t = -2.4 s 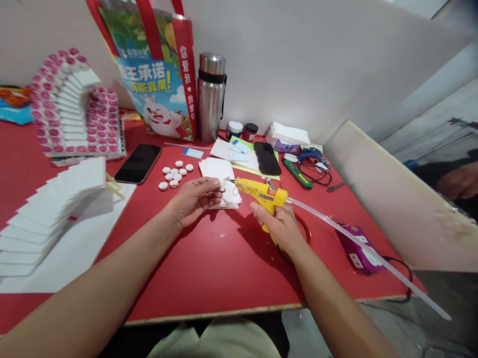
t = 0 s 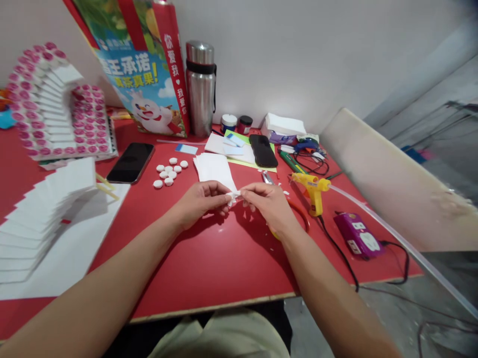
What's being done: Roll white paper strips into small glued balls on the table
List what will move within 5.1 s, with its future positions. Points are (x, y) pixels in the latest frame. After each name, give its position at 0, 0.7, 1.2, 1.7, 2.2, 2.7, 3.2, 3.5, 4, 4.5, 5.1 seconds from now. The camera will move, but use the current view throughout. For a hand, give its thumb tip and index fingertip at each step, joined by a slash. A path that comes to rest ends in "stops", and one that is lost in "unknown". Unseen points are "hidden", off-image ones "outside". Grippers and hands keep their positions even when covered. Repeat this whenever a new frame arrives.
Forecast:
small rolled white paper ball: (233, 198) (232, 196) (231, 196) (231, 196) (229, 196) (223, 186) (221, 184) (222, 186) (228, 190) (226, 188) (230, 195)
left hand: (235, 197)/(231, 197) (236, 195)/(231, 195) (238, 196)/(230, 195) (238, 199)/(232, 194) (236, 198)/(230, 198) (221, 183)/(221, 189) (221, 182)/(220, 188) (223, 183)/(220, 189) (228, 185)/(224, 191) (227, 184)/(223, 189) (238, 202)/(230, 194)
right hand: (240, 192)/(239, 195) (239, 193)/(236, 199) (240, 193)/(237, 201) (245, 193)/(237, 204) (241, 197)/(231, 204) (247, 185)/(227, 178) (241, 193)/(225, 178) (239, 194)/(223, 183) (242, 196)/(229, 186) (241, 191)/(244, 194) (242, 188)/(240, 192)

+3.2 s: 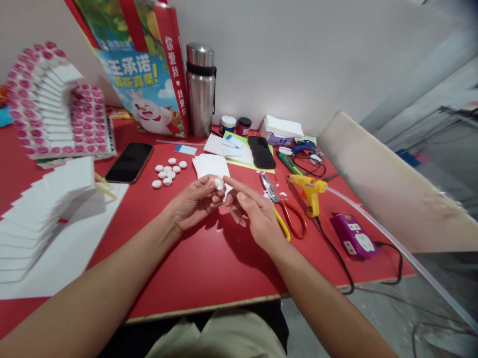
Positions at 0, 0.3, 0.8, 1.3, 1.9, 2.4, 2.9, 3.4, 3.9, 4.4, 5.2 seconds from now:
yellow hot glue gun: (311, 189) (311, 189) (311, 189) (311, 189) (311, 189) (311, 189) (311, 189) (317, 187) (271, 207) stops
small rolled white paper ball: (220, 185) (220, 186) (226, 190) (225, 189) (229, 196) (231, 197) (228, 194) (228, 191) (223, 185) stops
left hand: (220, 182)/(219, 189) (222, 184)/(219, 190) (227, 186)/(222, 192) (225, 185)/(222, 190) (236, 203)/(229, 195) (236, 201)/(230, 197) (234, 195)/(228, 193) (235, 197)/(230, 186) (229, 189)/(225, 181) stops
right hand: (239, 194)/(224, 179) (238, 195)/(222, 184) (240, 197)/(227, 187) (240, 192)/(242, 195) (240, 188)/(239, 193) (240, 191)/(237, 196) (308, 207)/(313, 204) (303, 190)/(302, 195) (259, 214)/(267, 238) (257, 212)/(268, 234) (255, 214)/(265, 231)

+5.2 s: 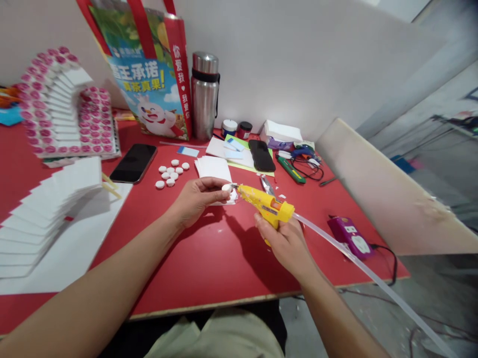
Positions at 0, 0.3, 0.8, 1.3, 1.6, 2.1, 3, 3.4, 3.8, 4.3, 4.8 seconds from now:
yellow hot glue gun: (269, 208) (268, 209) (272, 208) (313, 191) stops
small rolled white paper ball: (227, 188) (226, 189) (227, 189) (228, 188) (229, 189) (229, 189) (231, 192) stops
left hand: (232, 193)/(228, 185) (232, 192)/(229, 185) (233, 193)/(230, 186) (232, 192)/(229, 185) (232, 193)/(230, 185) (233, 193)/(231, 186) (235, 196)/(232, 189) (239, 201)/(237, 195) (238, 201)/(236, 197) (237, 200)/(235, 195) (237, 199)/(232, 195)
right hand: (256, 215)/(265, 231) (255, 216)/(262, 231) (258, 215)/(268, 233) (297, 195)/(298, 206) (301, 195)/(304, 203) (303, 205)/(311, 201) (248, 187)/(242, 188) (242, 192)/(241, 198) (241, 195)/(240, 199) (241, 197)/(238, 202) (247, 192)/(236, 201)

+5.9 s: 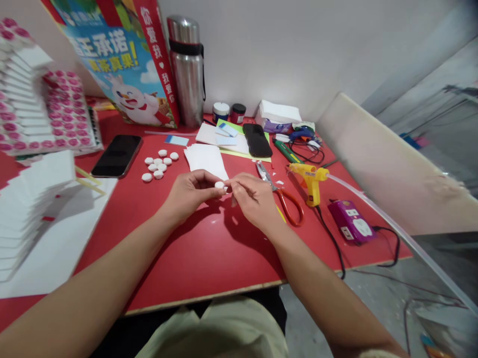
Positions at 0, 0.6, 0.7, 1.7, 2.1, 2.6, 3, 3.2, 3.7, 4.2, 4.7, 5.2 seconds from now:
left hand: (231, 193)/(221, 185) (223, 184)/(221, 180) (222, 183)/(221, 179) (221, 185)/(218, 178) (218, 178)/(218, 172) (218, 181)/(222, 164) (219, 185)/(224, 166) (220, 186)/(224, 168) (224, 187)/(222, 182) (226, 186)/(223, 177) (228, 183)/(223, 179) (229, 182)/(226, 180)
right hand: (234, 183)/(224, 190) (237, 181)/(225, 183) (240, 176)/(228, 180) (230, 191)/(215, 185) (236, 182)/(221, 175) (226, 191)/(209, 176) (228, 193)/(211, 179) (228, 195)/(212, 179) (225, 181)/(228, 183) (223, 185)/(230, 179) (222, 183)/(225, 181) (223, 181)/(226, 180)

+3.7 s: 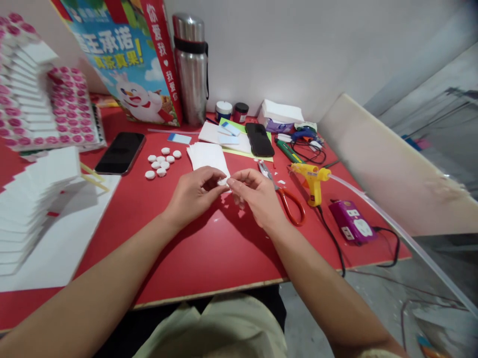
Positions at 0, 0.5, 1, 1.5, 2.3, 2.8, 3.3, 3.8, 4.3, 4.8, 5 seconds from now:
scissors with yellow and red handles: (279, 193) (279, 193) (279, 193) (279, 193) (279, 193) (273, 195) (275, 197) (281, 207) (259, 211) stops
small rolled white paper ball: (223, 182) (227, 179) (225, 179) (227, 180) (226, 182) (225, 177) (228, 179) (231, 182) (234, 185) stops
left hand: (227, 185)/(225, 181) (230, 184)/(226, 175) (232, 182)/(227, 177) (233, 181)/(229, 179) (232, 187)/(233, 177) (227, 179)/(226, 172) (227, 184)/(229, 175) (227, 185)/(230, 177) (233, 190)/(233, 181) (236, 192)/(235, 186) (238, 193)/(237, 188)
right hand: (229, 180)/(232, 181) (227, 183)/(234, 178) (226, 181)/(228, 180) (227, 180)/(229, 178) (229, 179)/(227, 179) (276, 203)/(279, 190) (278, 208)/(283, 197) (266, 220)/(277, 193) (245, 231)/(257, 203) stops

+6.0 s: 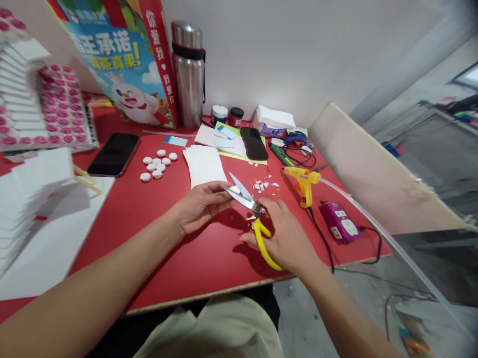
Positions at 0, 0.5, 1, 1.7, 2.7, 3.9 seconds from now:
scissors with yellow and red handles: (258, 216) (258, 217) (256, 218) (276, 210) (273, 198) (254, 212)
right hand: (242, 234)/(256, 204) (243, 230)/(256, 205) (245, 227)/(255, 207) (266, 215)/(275, 200) (268, 201)/(275, 186) (243, 220)/(253, 200)

